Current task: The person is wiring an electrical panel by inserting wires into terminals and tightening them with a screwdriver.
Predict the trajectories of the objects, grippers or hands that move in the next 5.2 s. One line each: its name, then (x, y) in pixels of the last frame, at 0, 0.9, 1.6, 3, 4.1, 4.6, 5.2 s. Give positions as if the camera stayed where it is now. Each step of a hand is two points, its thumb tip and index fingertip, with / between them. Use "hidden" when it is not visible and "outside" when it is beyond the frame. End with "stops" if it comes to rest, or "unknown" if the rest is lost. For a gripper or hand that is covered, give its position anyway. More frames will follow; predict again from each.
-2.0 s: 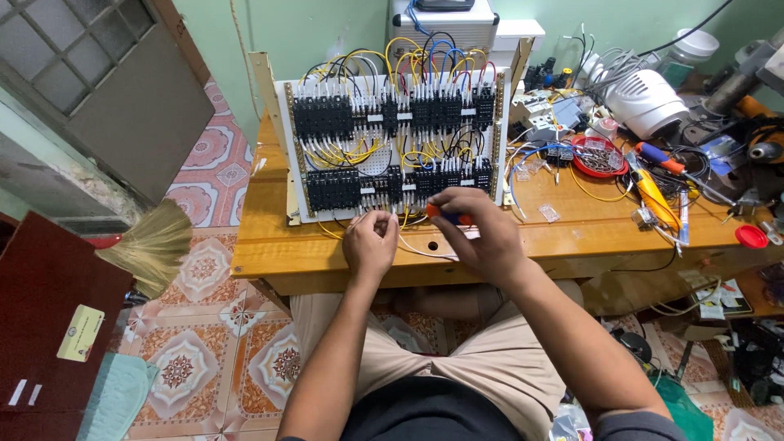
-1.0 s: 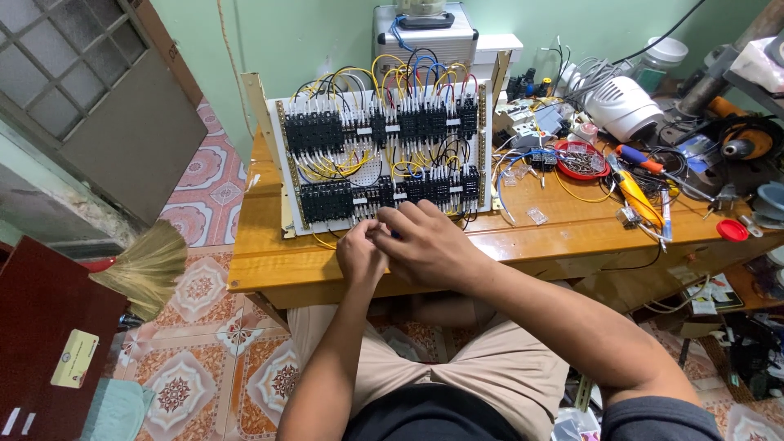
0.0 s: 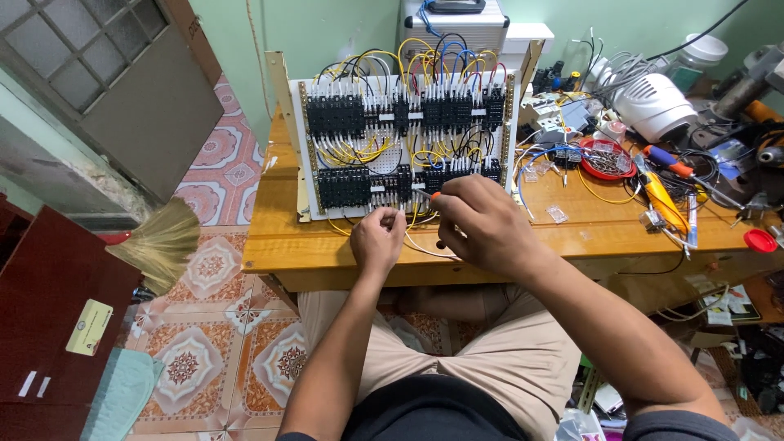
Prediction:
orange and blue screwdriver: (439, 200) (431, 208) (412, 213) (407, 207) (454, 196) (409, 229) (409, 231)
short white wire: (423, 249) (419, 247) hidden hidden (397, 230) (379, 234) (373, 226)
left hand: (401, 218)/(400, 220) (399, 213)/(400, 215) (400, 215)/(400, 213) (392, 226)/(395, 220) (399, 239)/(387, 219) (362, 260)/(365, 246) (354, 212)/(337, 205)
right hand: (442, 212)/(434, 209) (435, 217)/(431, 217) (413, 230)/(408, 220) (404, 222)/(403, 211) (429, 201)/(434, 213) (394, 241)/(386, 215) (394, 244)/(390, 228)

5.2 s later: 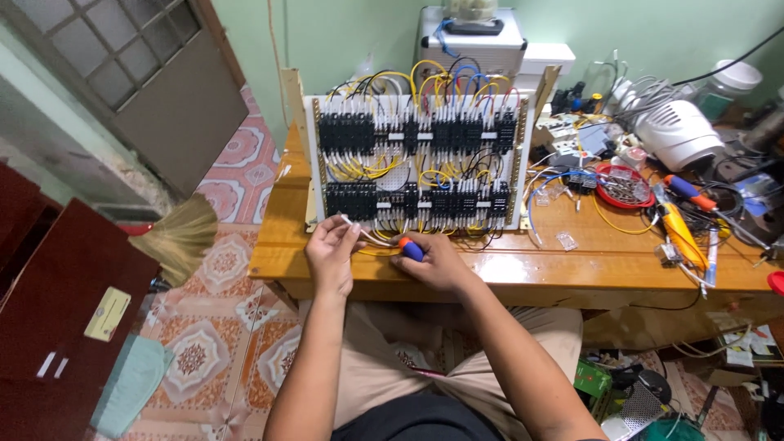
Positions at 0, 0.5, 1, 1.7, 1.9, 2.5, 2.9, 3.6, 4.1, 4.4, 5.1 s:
orange and blue screwdriver: (412, 249) (412, 246) (418, 244) (422, 243) (423, 242) (423, 242) (424, 243) (427, 239) (371, 236) (361, 240) hidden
left hand: (359, 225)/(344, 217) (359, 233)/(355, 225) stops
right hand: (396, 261)/(393, 245) (395, 260)/(392, 246) (397, 255)/(397, 244) (399, 250)/(401, 239) (399, 249)/(401, 237) (398, 247)/(401, 236) (398, 247)/(402, 236) (403, 242)/(403, 238) (353, 244)/(361, 226) (347, 245)/(354, 230) (334, 251)/(324, 249)

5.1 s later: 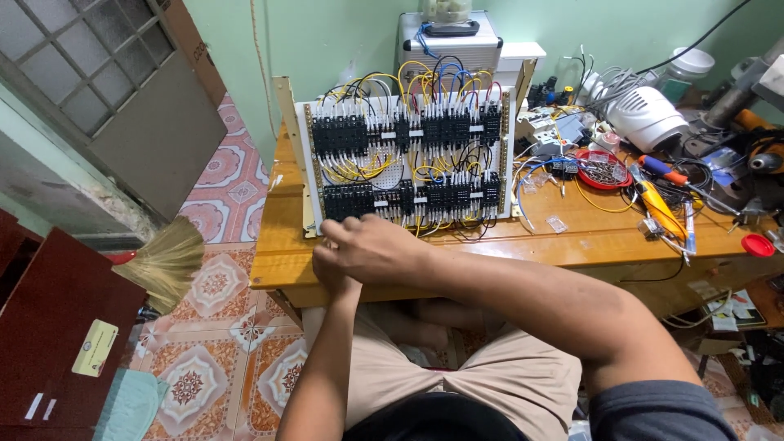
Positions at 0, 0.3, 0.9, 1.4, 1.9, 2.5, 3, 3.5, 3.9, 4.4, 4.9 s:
orange and blue screwdriver: hidden hidden hidden hidden (362, 257) (433, 239) (478, 212) (516, 190) (543, 173) (575, 178) (617, 180)
right hand: (338, 250)/(327, 249) (341, 246)/(331, 240) (338, 249)/(330, 243) (338, 243)/(335, 244) (351, 263)/(351, 243) (423, 246)/(410, 226) (419, 252)/(406, 230) (410, 242)/(405, 229) (531, 189)/(536, 180) (566, 186)/(572, 186) (602, 187)/(604, 196)

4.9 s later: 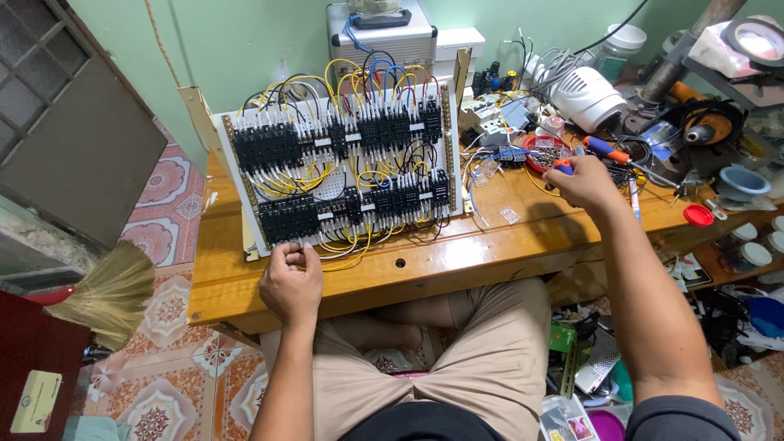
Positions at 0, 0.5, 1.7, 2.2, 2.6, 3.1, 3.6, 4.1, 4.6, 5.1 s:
orange and blue screwdriver: (564, 168) (565, 191) (438, 262) (433, 266) (422, 269) (410, 265) (458, 243) (467, 241) (366, 255) (360, 254)
short black wire: hidden hidden (399, 314) (392, 330) (389, 336) (381, 328) (345, 288) (326, 295) stops
left hand: (305, 250)/(298, 251) (305, 250)/(298, 251) (404, 292)/(407, 289) (411, 294)/(407, 284) (404, 295)/(410, 300) (393, 285)/(392, 281) (332, 245)/(327, 244) (313, 251)/(307, 249) stops
right hand: (550, 176)/(553, 185) (543, 199)/(539, 191) (411, 270)/(407, 262) (406, 274)/(412, 276) (398, 277)/(406, 281) (390, 272)/(394, 269) (438, 253)/(428, 238) (443, 244)/(440, 225) (354, 264)/(359, 248) (350, 260)/(356, 247)

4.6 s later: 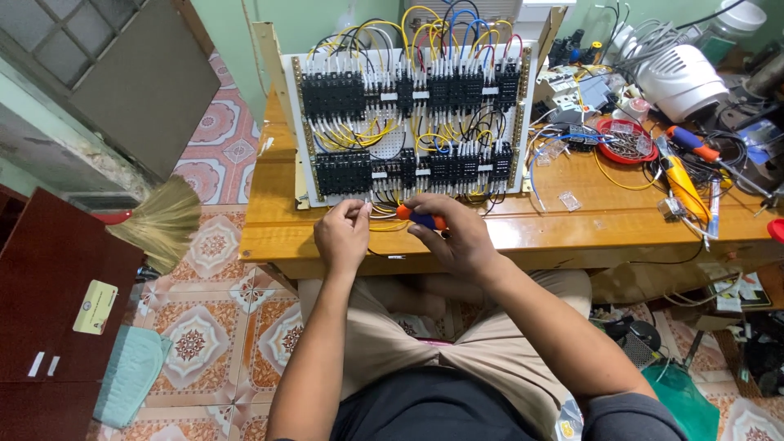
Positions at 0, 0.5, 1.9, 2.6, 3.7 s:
right hand: (410, 226)/(417, 210) (406, 222)/(413, 209) (335, 230)/(332, 221) (341, 225)/(331, 215) (371, 199)/(366, 198)

